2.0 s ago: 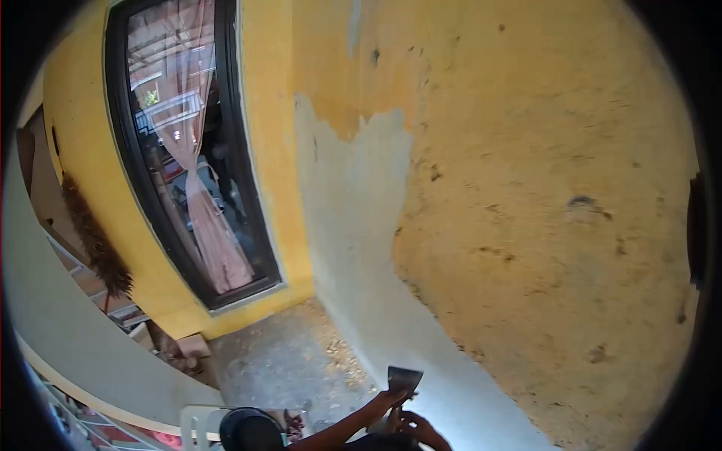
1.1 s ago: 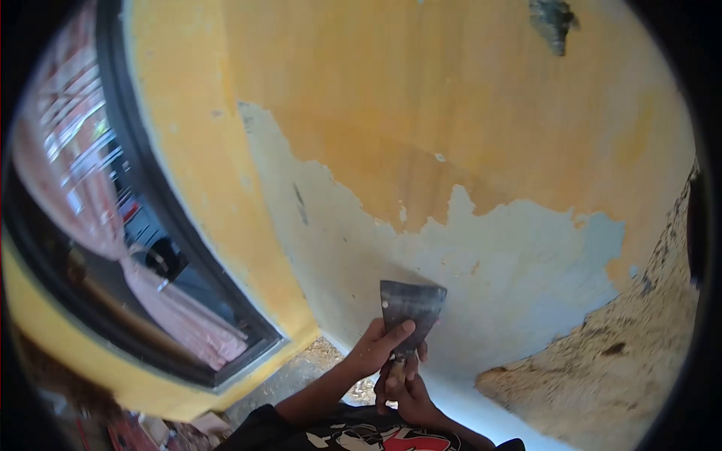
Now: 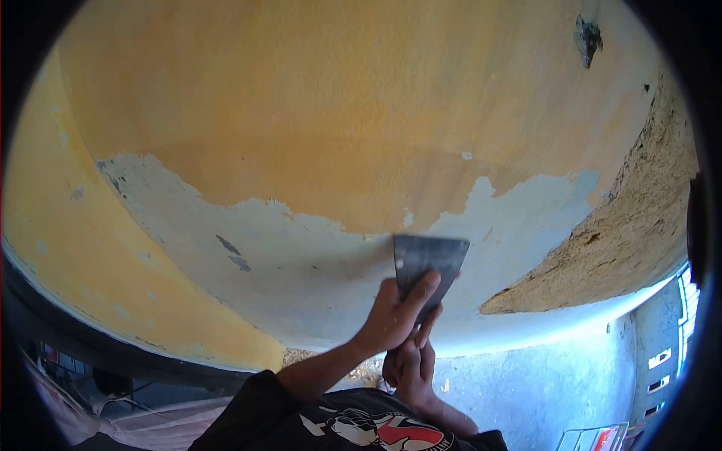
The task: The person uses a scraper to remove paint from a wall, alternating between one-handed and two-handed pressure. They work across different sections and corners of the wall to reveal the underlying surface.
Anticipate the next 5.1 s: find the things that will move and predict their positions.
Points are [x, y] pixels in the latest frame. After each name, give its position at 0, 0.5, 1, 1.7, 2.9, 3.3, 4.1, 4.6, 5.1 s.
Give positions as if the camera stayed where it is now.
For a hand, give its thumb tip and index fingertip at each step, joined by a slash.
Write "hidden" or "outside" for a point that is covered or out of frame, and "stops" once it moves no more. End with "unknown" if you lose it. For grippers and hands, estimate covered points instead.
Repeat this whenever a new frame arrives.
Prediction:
metal paint scraper with wooden handle: [423, 288] [422, 292] [422, 290] [412, 297] [393, 285] [382, 293] [361, 297] [351, 289] [353, 294]
left hand: [438, 275]/[453, 278] [435, 277]/[451, 281] [439, 277]/[455, 281] [286, 232]/[266, 142] [331, 113]/[392, 48] [333, 113]/[393, 48] [331, 113]/[397, 50] [328, 111]/[391, 43] [337, 108]/[394, 43]
right hand: [411, 340]/[398, 350] [410, 343]/[397, 351] [414, 344]/[397, 352] [413, 328]/[394, 337] [390, 304]/[376, 331] [381, 307]/[368, 333] [363, 312]/[358, 346] [351, 310]/[341, 339] [354, 313]/[344, 342]

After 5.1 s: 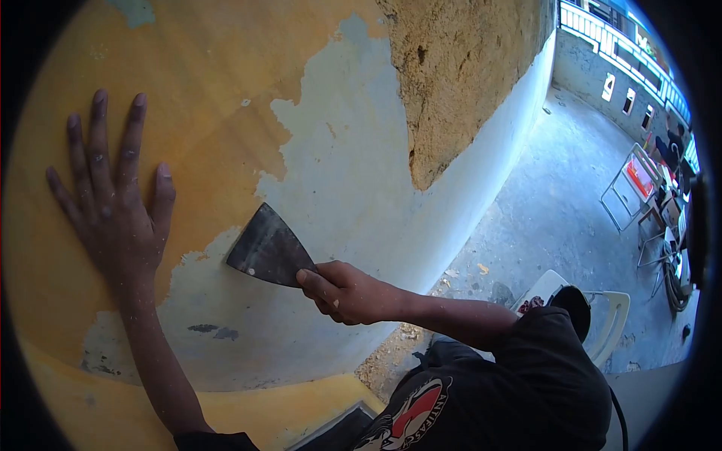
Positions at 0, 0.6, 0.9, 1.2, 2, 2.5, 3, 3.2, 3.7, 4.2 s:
metal paint scraper with wooden handle: [288, 262] [284, 264] [283, 266] [286, 268] [284, 271] [243, 295] [249, 308] [241, 308] [230, 305] [231, 312]
right hand: [302, 272]/[323, 300] [298, 273]/[319, 303] [295, 275]/[303, 297] [300, 274]/[307, 290] [296, 285]/[309, 297] [257, 306]/[271, 307] [256, 315]/[274, 319] [248, 316]/[267, 325] [241, 315]/[258, 322] [245, 322]/[264, 335]

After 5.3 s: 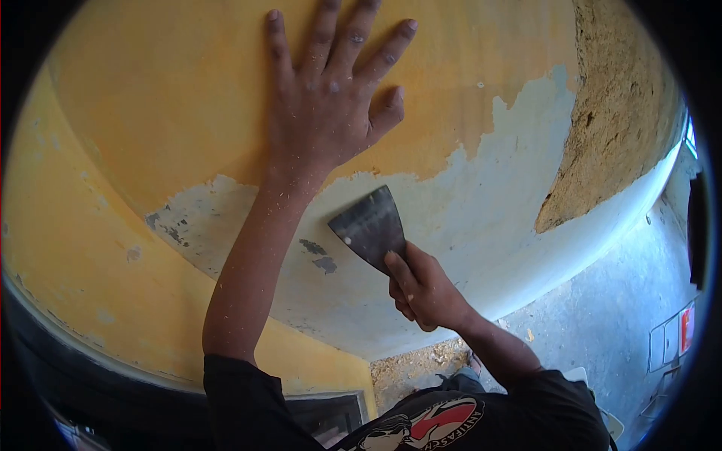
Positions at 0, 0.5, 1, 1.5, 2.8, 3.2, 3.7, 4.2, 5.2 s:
metal paint scraper with wooden handle: [380, 241] [378, 222] [369, 223] [370, 219] [382, 232] [381, 218] [383, 220] [395, 237] [396, 204]
left hand: [407, 86]/[401, 25] [408, 93]/[405, 30] [405, 89]/[400, 26] [400, 87]/[399, 24] [392, 87]/[397, 25] [399, 93]/[402, 32] [393, 89]/[400, 27] [390, 87]/[394, 27] [397, 93]/[404, 33]
right hand: [389, 250]/[391, 272] [391, 236]/[392, 259] [385, 241]/[387, 265] [383, 239]/[386, 260] [391, 241]/[392, 262] [399, 234]/[394, 253] [395, 231]/[391, 244] [402, 243]/[398, 260] [410, 225]/[405, 245]

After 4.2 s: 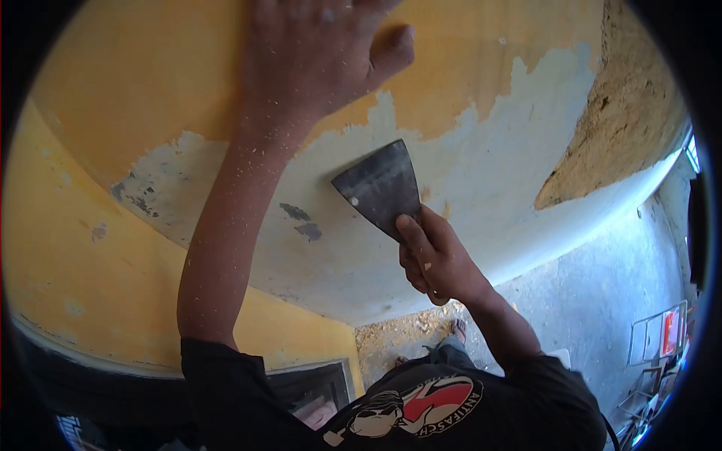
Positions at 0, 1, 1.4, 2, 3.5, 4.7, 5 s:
metal paint scraper with wooden handle: [391, 204] [395, 165] [399, 202] [399, 203] [413, 210] [266, 209] [245, 221]
left hand: [399, 24]/outside [407, 32]/outside [412, 26]/outside [403, 24]/outside [431, 434]/[432, 432] unknown
right hand: [401, 212]/[393, 231] [411, 191]/[404, 214] [406, 212]/[402, 235] [407, 213]/[403, 233] [417, 222]/[414, 235] [274, 227]/[277, 236] [251, 235]/[264, 250]

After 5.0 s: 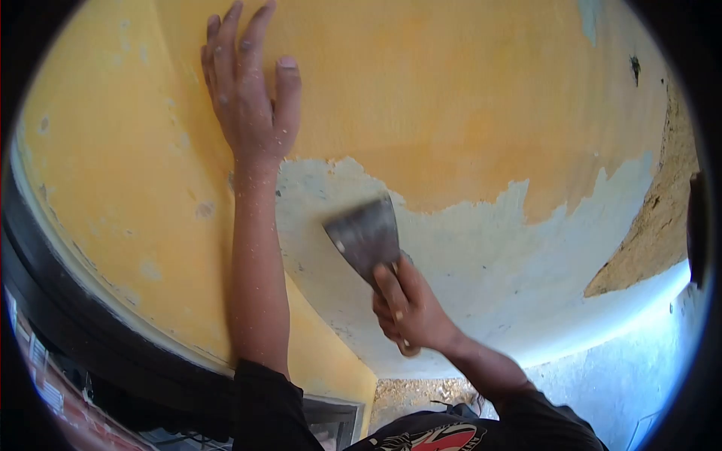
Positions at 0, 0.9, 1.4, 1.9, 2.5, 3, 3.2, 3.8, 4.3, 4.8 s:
metal paint scraper with wooden handle: [376, 255] [328, 213] [322, 220] [328, 221] [395, 227] [345, 224] [353, 224] [315, 229] [286, 226] [262, 216]
left hand: [297, 53]/[279, 4] [258, 65]/[238, 15] unknown
right hand: [380, 269]/[384, 285] [336, 228]/[347, 248] [327, 232]/[336, 250] [336, 232]/[343, 251] [429, 243]/[423, 247] [418, 304]/[389, 238] [416, 279]/[399, 234] [360, 277]/[341, 250] [323, 273]/[307, 247] [295, 248]/[280, 228]

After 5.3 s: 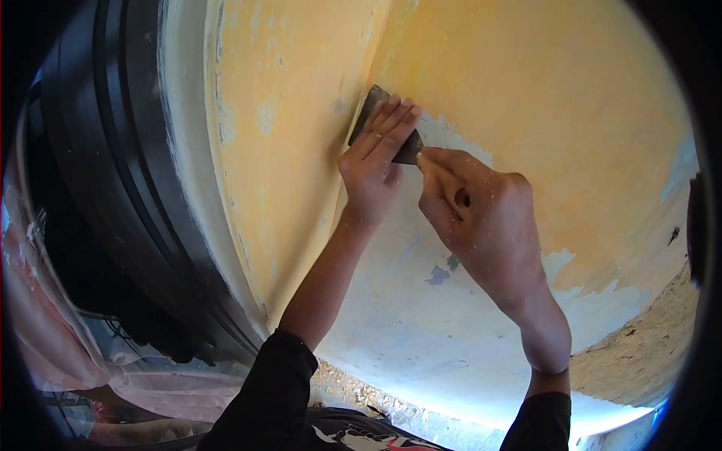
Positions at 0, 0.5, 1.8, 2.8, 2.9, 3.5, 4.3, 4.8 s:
metal paint scraper with wooden handle: [404, 143] [398, 147] [389, 135] [420, 148] [419, 152] [397, 140] [413, 126] [403, 127]
left hand: [394, 148]/[423, 116] [387, 148]/[407, 109] [385, 122]/[403, 94] [419, 128]/[429, 98] [423, 135]/[432, 104] [406, 123]/[409, 94] [419, 121]/[427, 84] [407, 107]/[414, 73]
right hand: [435, 186]/[438, 160] [424, 183]/[428, 161] [421, 158]/[418, 138] [451, 179]/[454, 169] [449, 178]/[457, 182] [420, 179]/[428, 174] [443, 160]/[449, 153] [436, 145]/[438, 132]

